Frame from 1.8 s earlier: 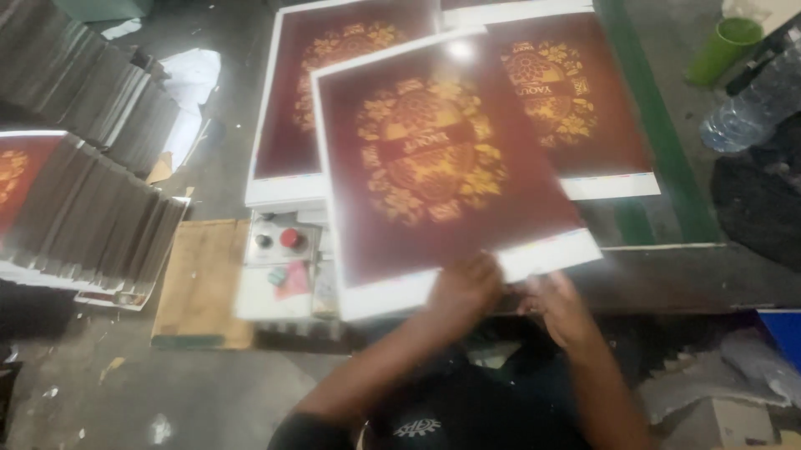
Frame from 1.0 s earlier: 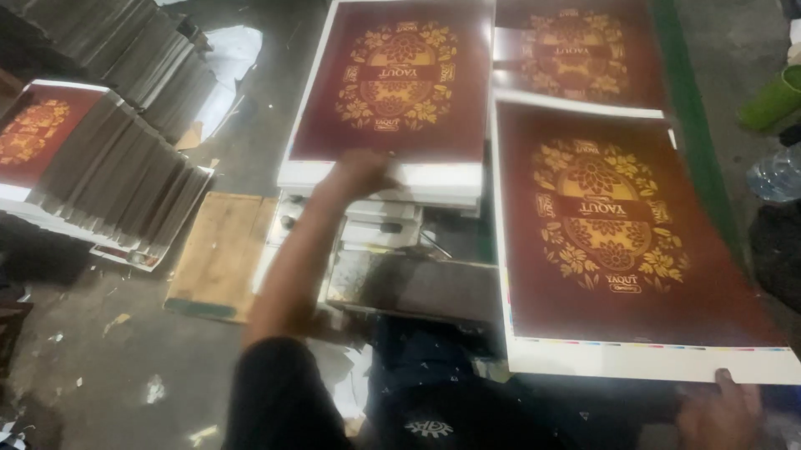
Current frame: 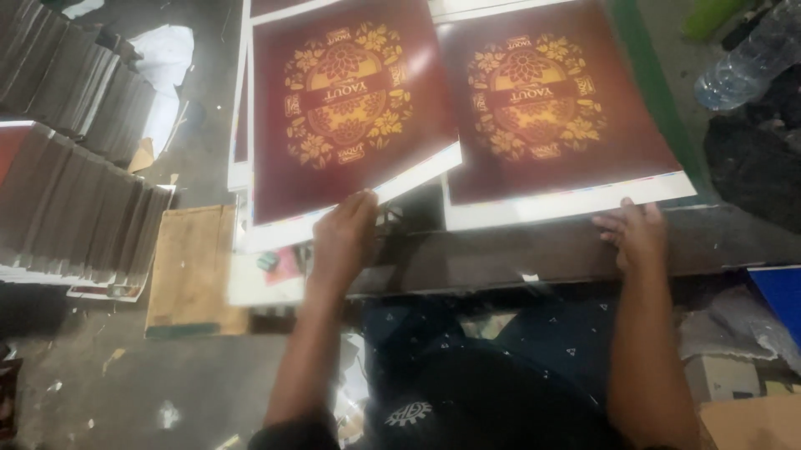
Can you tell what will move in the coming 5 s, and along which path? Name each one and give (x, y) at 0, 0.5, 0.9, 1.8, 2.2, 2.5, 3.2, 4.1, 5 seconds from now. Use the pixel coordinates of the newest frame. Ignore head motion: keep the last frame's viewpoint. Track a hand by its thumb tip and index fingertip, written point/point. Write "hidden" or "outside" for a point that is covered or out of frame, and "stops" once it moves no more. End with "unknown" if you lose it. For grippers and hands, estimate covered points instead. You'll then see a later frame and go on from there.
red and gold printed sheet: (541, 100) (526, 28) (526, 28) hidden hidden hidden hidden hidden hidden
red and gold printed sheet: (347, 98) (412, 132) (497, 148) (552, 158) (535, 101) (526, 73) hidden hidden hidden
red and gold printed sheet: hidden (323, 37) (323, 37) (332, 64) (352, 85) (371, 104) (510, 134) (547, 141) (517, 52)
red and gold printed sheet: hidden hidden hidden hidden hidden (307, 9) (307, 9) (347, 74) (420, 136)
left hand: (368, 212)/(373, 197) (486, 273)/(481, 259) (373, 170)/(369, 151) (336, 153)/(337, 157) (382, 214)/(382, 200) (415, 230)/(415, 221) (384, 176)/(370, 146) (367, 174)/(369, 173) (465, 246)/(465, 230)
right hand: (627, 203)/(628, 199) (515, 258)/(507, 239) (636, 262)/(638, 247) (671, 284)/(676, 271) (625, 196)/(626, 191) (581, 220)/(592, 208) (635, 264)/(626, 257) (659, 250)/(663, 242) (560, 244)/(554, 239)

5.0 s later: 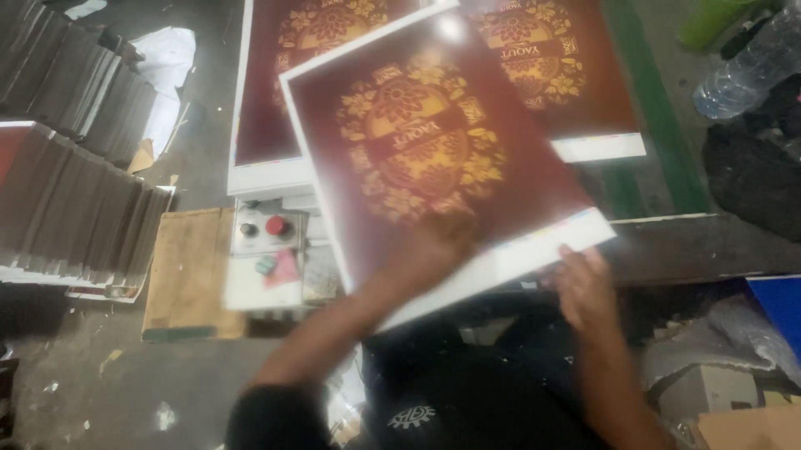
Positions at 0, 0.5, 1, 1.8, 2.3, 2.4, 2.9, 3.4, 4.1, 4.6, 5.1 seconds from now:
red and gold printed sheet: (423, 144) (549, 144) (572, 150) (530, 68) (530, 68) (530, 68) (530, 68) hidden hidden hidden hidden
red and gold printed sheet: (323, 35) (323, 35) (345, 45) (380, 120) (463, 136) (491, 141) (577, 176) (562, 158) (565, 70) (565, 70) hidden
red and gold printed sheet: hidden hidden hidden (286, 48) (286, 48) (286, 48) (286, 48) (355, 76) (416, 118) (479, 147) (542, 165)
left hand: (469, 251)/(469, 234) (367, 172)/(360, 138) (350, 146)/(350, 148) (444, 255)/(442, 241) (421, 202)/(424, 197) (385, 180)/(391, 174) (371, 171)/(367, 148) (367, 179)/(364, 175) (462, 263)/(462, 247) (407, 179)/(401, 179) (376, 182)/(368, 143)
right hand: (566, 248)/(560, 242) (700, 283)/(703, 266) (698, 294)/(704, 281) (599, 244)/(607, 228) (598, 248)/(595, 243) (629, 265)/(631, 249) (704, 308)/(709, 286) (671, 286)/(675, 280) (576, 253)/(576, 233) (630, 258)/(634, 242) (700, 308)/(703, 288)

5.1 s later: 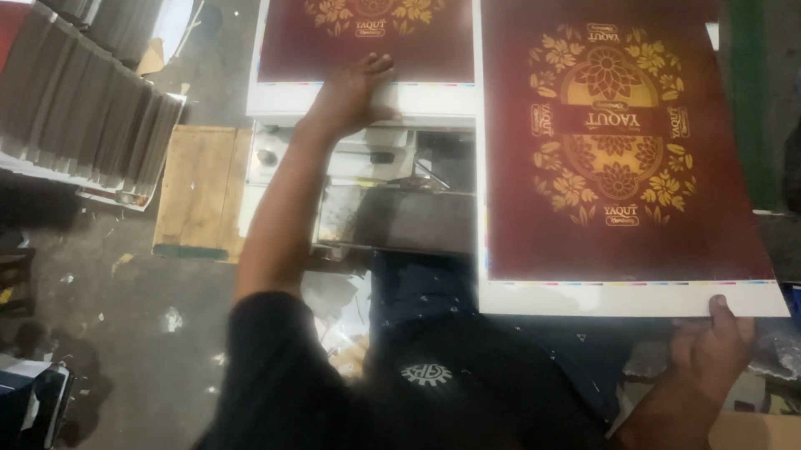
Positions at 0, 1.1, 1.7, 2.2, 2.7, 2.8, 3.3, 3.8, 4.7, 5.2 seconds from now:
red and gold printed sheet: (609, 125) (618, 66) outside outside outside outside hidden hidden hidden hidden
red and gold printed sheet: (369, 10) outside outside (469, 50) (589, 101) (600, 106) (592, 78) (589, 7) (589, 7) hidden
red and gold printed sheet: hidden hidden hidden outside outside outside outside outside (582, 89) (626, 94)
left hand: (396, 118)/(392, 71) (368, 96)/(370, 94) (342, 67)/(344, 63) (504, 218)/(503, 203) (424, 160)/(390, 110) (416, 160)/(392, 116) (386, 136)/(387, 134) (422, 164)/(424, 151) (419, 156)/(389, 113) (387, 120)/(381, 113)
right hand: (713, 298)/(722, 278) (689, 187)/(699, 174) (610, 227)/(612, 215) (544, 197)/(532, 199) (676, 252)/(683, 237) (681, 256)/(688, 243) (651, 212)/(658, 205) (597, 191)/(598, 180) (682, 260)/(689, 243) (682, 270)/(688, 258)

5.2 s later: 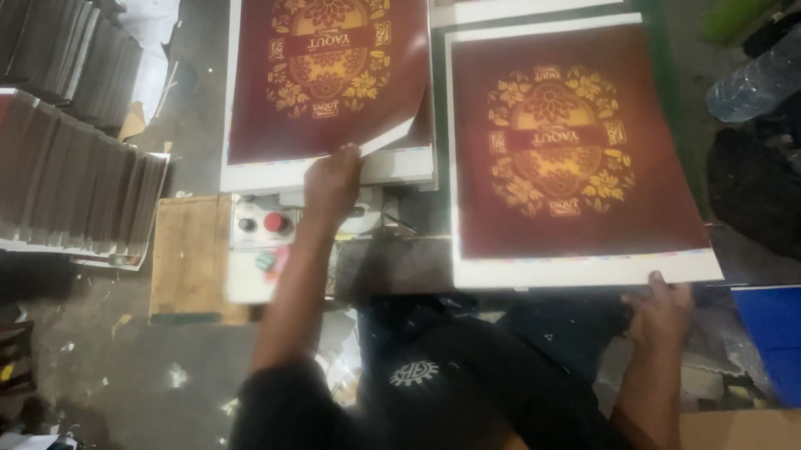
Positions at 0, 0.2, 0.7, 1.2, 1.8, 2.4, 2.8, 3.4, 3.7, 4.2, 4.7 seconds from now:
red and gold printed sheet: (557, 140) (552, 123) (550, 47) (550, 47) (550, 47) hidden hidden hidden hidden hidden hidden
red and gold printed sheet: (329, 48) (330, 50) (331, 56) (399, 77) (516, 127) (546, 133) (534, 79) outside outside hidden hidden
red and gold printed sheet: hidden hidden hidden (280, 71) (280, 71) (326, 78) (333, 80) (421, 115) (509, 123) (561, 156) (540, 106)
red and gold printed sheet: hidden hidden hidden hidden hidden hidden hidden (308, 30) (308, 30) (324, 52) (346, 91)
left hand: (361, 160)/(355, 154) (365, 166)/(361, 170) (368, 171)/(360, 162) (465, 227)/(466, 215) (392, 204)/(365, 160) (357, 182)/(356, 178) (364, 193)/(366, 187) (474, 230)/(475, 215) (382, 171)/(366, 142) (370, 169)/(361, 149) (376, 193)/(374, 183)
right hand: (657, 275)/(661, 262) (637, 247)/(643, 239) (620, 212)/(636, 200) (510, 234)/(507, 210) (652, 248)/(659, 231) (650, 251)/(658, 242) (626, 195)/(629, 190) (550, 224)/(540, 225) (649, 246)/(658, 227) (675, 281)/(685, 264) (638, 218)/(642, 206)

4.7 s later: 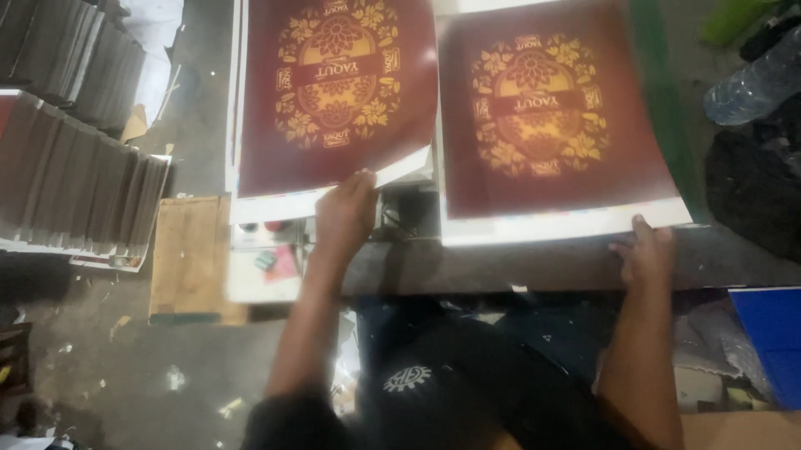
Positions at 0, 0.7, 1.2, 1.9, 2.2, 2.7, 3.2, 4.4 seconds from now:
red and gold printed sheet: (538, 105) (537, 40) hidden hidden hidden hidden hidden hidden
red and gold printed sheet: (338, 75) (406, 130) (525, 131) (552, 148) (549, 114) (539, 36) (539, 36) hidden
red and gold printed sheet: hidden (306, 30) (306, 30) (336, 45) (338, 47) (319, 48) (415, 105) (544, 117)
red and gold printed sheet: hidden hidden hidden hidden hidden hidden (277, 54) (332, 77)
left hand: (374, 190)/(373, 180) (500, 253)/(496, 229) (388, 193)/(356, 152) (367, 174)/(361, 154) (345, 138)/(346, 142) (306, 115)/(309, 114) (480, 243)/(477, 223) (356, 178)/(357, 174)
right hand: (637, 218)/(641, 206) (529, 237)/(520, 237) (664, 261)/(670, 242) (652, 275)/(656, 263) (635, 225)/(643, 212) (614, 244)/(619, 229) (523, 225)/(523, 234) (625, 233)/(631, 222)

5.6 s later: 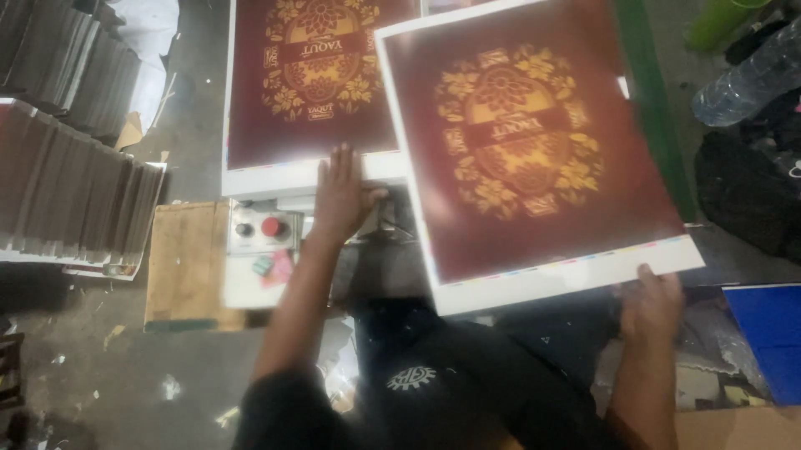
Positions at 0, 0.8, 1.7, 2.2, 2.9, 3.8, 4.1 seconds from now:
red and gold printed sheet: (516, 132) (544, 146) (564, 42) (564, 42) hidden hidden hidden
red and gold printed sheet: (320, 53) (322, 56) (393, 131) (502, 139) (545, 160) (546, 57) (546, 57)
red and gold printed sheet: hidden hidden (317, 39) (317, 39) (323, 53) (398, 126) (425, 140)
left hand: (384, 190)/(353, 152) (339, 158)/(340, 152) (499, 262)/(488, 249) (375, 185)/(359, 149) (338, 151)/(340, 147) (475, 260)/(474, 251) (468, 234)/(463, 225)
right hand: (644, 266)/(646, 254) (640, 275)/(644, 264) (516, 243)/(511, 242) (633, 264)/(634, 252) (654, 291)/(653, 280) (525, 256)/(519, 242) (557, 246)/(547, 258)

